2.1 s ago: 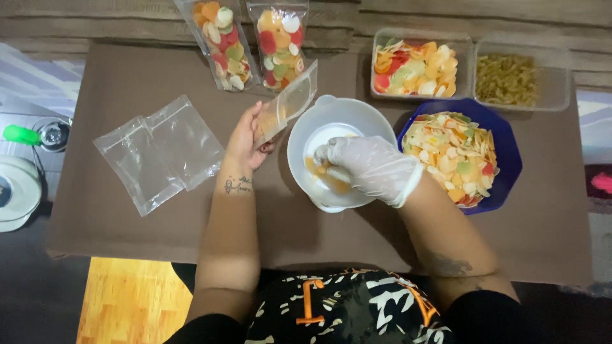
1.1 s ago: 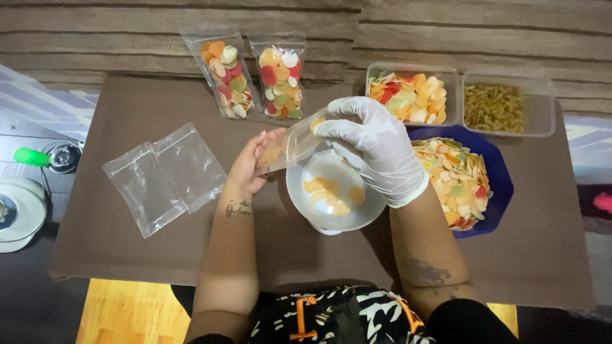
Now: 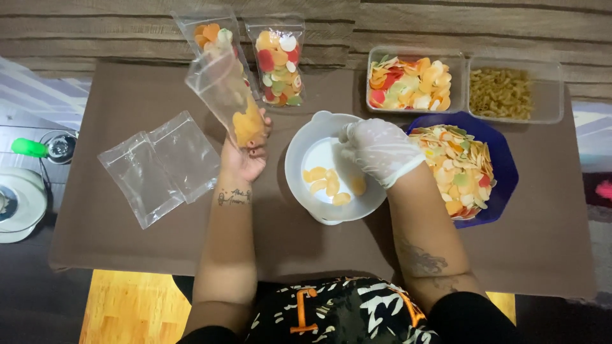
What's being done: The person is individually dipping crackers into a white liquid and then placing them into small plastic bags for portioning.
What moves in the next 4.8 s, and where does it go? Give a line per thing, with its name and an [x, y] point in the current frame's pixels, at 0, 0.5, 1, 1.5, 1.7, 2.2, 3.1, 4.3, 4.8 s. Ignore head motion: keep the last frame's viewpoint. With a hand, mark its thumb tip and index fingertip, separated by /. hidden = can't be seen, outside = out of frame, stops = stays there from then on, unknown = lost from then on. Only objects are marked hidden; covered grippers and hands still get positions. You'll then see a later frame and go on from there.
clear plastic bag with orange crackers: [229, 98] [251, 89] [264, 93] [270, 102] [281, 111] [290, 116] [286, 116] [287, 118] [291, 124]
orange oval cracker: hidden hidden hidden [326, 168] [327, 168] [334, 125] hidden hidden hidden
orange oval cracker: hidden hidden hidden hidden hidden [305, 177] [305, 177] [316, 175] [331, 156]
left hand: [239, 117]/[263, 110] [238, 113]/[260, 113] [244, 112]/[268, 118] [250, 112]/[269, 119] [254, 116]/[264, 107] [263, 120]/[266, 104] [256, 117]/[265, 108] stops
right hand: [343, 152]/[348, 145] [333, 181]/[328, 164] [329, 171]/[324, 165] [328, 175]/[318, 161] [330, 182]/[331, 175] [346, 123]/[337, 115] [336, 145]/[335, 129] [326, 178]/[327, 171] [341, 159]/[338, 151]

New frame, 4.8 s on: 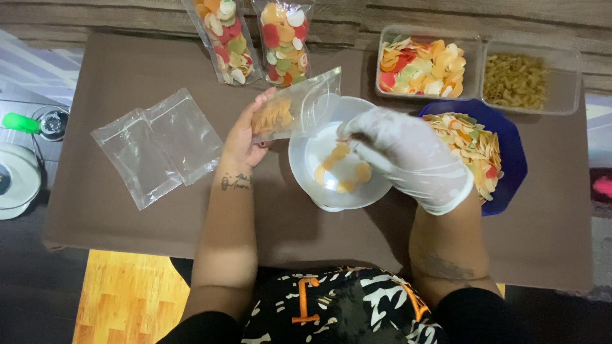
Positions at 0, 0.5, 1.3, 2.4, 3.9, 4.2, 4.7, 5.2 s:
orange oval cracker: [342, 141] [335, 122] hidden hidden hidden hidden hidden hidden
orange oval cracker: hidden [340, 152] [340, 152] [338, 149] [336, 149] [335, 151] [359, 118] [344, 108]
right hand: [351, 146]/[347, 136] [346, 116]/[334, 109] [346, 149]/[346, 136] [341, 160]/[338, 145] [339, 163]/[335, 151] [341, 162]/[337, 152] [362, 126]/[356, 123] [355, 117]/[346, 107]

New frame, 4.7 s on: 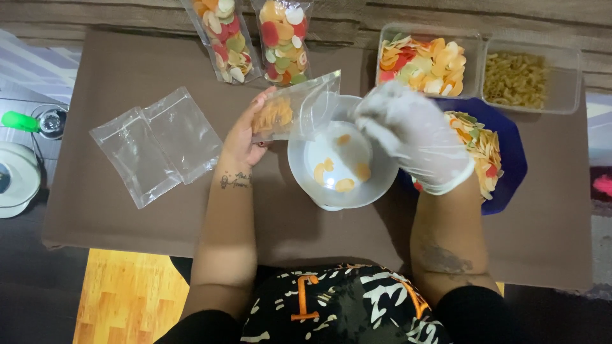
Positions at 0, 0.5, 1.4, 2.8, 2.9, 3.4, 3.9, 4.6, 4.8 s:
orange oval cracker: [358, 117] [342, 107] hidden hidden hidden hidden hidden hidden hidden
orange oval cracker: [343, 140] [343, 140] [343, 140] [343, 140] [341, 134] [344, 129] [332, 112] hidden hidden
orange oval cracker: [362, 172] [362, 172] [362, 172] [344, 141] [342, 139] stops
right hand: [361, 124]/[354, 121] [354, 115]/[344, 106] [346, 112]/[337, 111] [340, 143]/[346, 131] [334, 144]/[346, 132] [347, 129]/[352, 126] [353, 104]/[340, 99] [347, 127]/[349, 118] [343, 141]/[348, 133]

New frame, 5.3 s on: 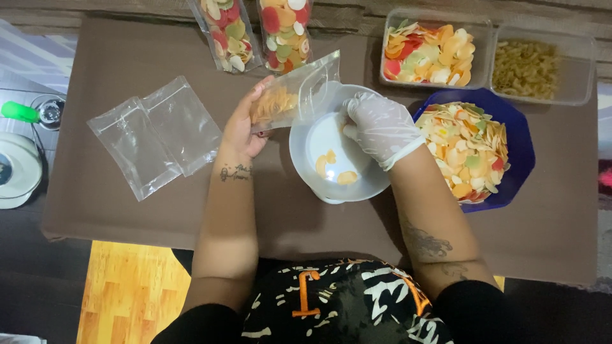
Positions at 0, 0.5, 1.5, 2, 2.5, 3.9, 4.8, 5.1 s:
clear plastic bag with orange crackers: [295, 95] [299, 98] [293, 92] [293, 92] [293, 92] [296, 97] [282, 68] [301, 84]
orange oval cracker: [347, 123] [343, 94] hidden hidden hidden hidden hidden hidden
orange oval cracker: [347, 178] [347, 178] [336, 154] [331, 143] [334, 138] hidden hidden hidden
orange oval cracker: [331, 157] [331, 157] [331, 157] [331, 157] [331, 157] [331, 157] [331, 144] [365, 79]
left hand: [260, 87]/[273, 75] [264, 90]/[277, 78] [258, 87]/[270, 76] [258, 86]/[271, 74] [258, 86]/[270, 75] [263, 90]/[276, 78] [250, 81]/[260, 74] [264, 87]/[270, 73]
right hand: [345, 129]/[352, 125] [358, 95]/[356, 92] [318, 173]/[331, 176] [335, 154]/[329, 143] [336, 146]/[332, 131] [368, 95]/[351, 75] [332, 145]/[343, 142] [377, 82]/[387, 77]

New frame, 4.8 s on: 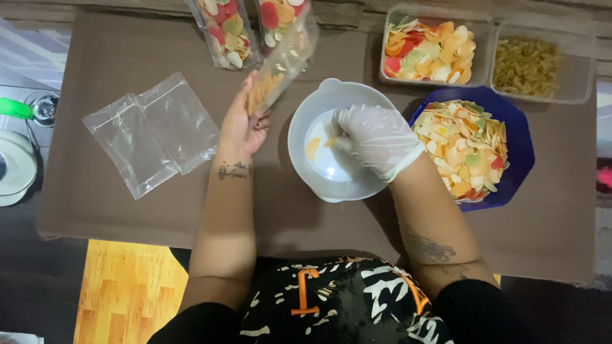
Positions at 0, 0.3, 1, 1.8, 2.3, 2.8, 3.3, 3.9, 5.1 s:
clear plastic bag with orange crackers: [282, 65] [302, 82] [305, 89] [300, 84] [300, 85] [303, 91] [303, 95] [269, 48] [228, 59]
orange oval cracker: [332, 142] [370, 77] [339, 86] hidden hidden hidden hidden hidden hidden
orange oval cracker: [312, 147] [312, 147] [312, 147] [312, 147] [316, 142] [352, 89] hidden hidden hidden
left hand: [250, 78]/[260, 71] [264, 84]/[270, 70] [267, 87]/[279, 83] [265, 84]/[277, 80] [264, 84]/[278, 82] [265, 86]/[279, 84] [265, 87]/[277, 85] [254, 89]/[239, 56] [227, 82]/[247, 72]
right hand: [333, 143]/[344, 140] [379, 80]/[389, 75] [354, 85]/[354, 74] [338, 149]/[343, 147] [337, 138]/[334, 135] [365, 88]/[368, 79] [360, 89]/[348, 71] [362, 87]/[366, 62] [559, 124]/[567, 102]

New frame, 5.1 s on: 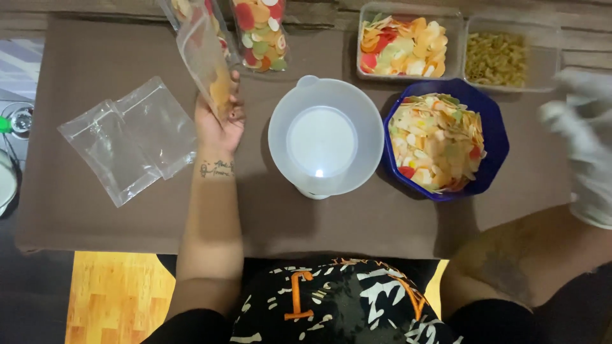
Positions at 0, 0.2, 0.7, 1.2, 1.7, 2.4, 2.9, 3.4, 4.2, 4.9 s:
clear plastic bag with orange crackers: [207, 62] [221, 66] [225, 64] [230, 65] [237, 67] stops
orange oval cracker: hidden hidden hidden [464, 131] [340, 143] [309, 158] stops
orange oval cracker: hidden hidden hidden hidden hidden hidden [437, 130] [420, 103] [327, 158] [327, 158]
left hand: [207, 85]/[227, 75] [218, 87]/[240, 78] [223, 85]/[245, 80] [225, 83]/[245, 79] stops
right hand: [527, 113]/[534, 91] [476, 157]/[478, 145] [445, 151]/[442, 127] [456, 135]/[456, 124] [335, 148]/[326, 140] [443, 124]/[438, 102] [447, 133]/[448, 129] [428, 109]/[416, 92] [418, 136]/[416, 127] [452, 153]/[454, 148]

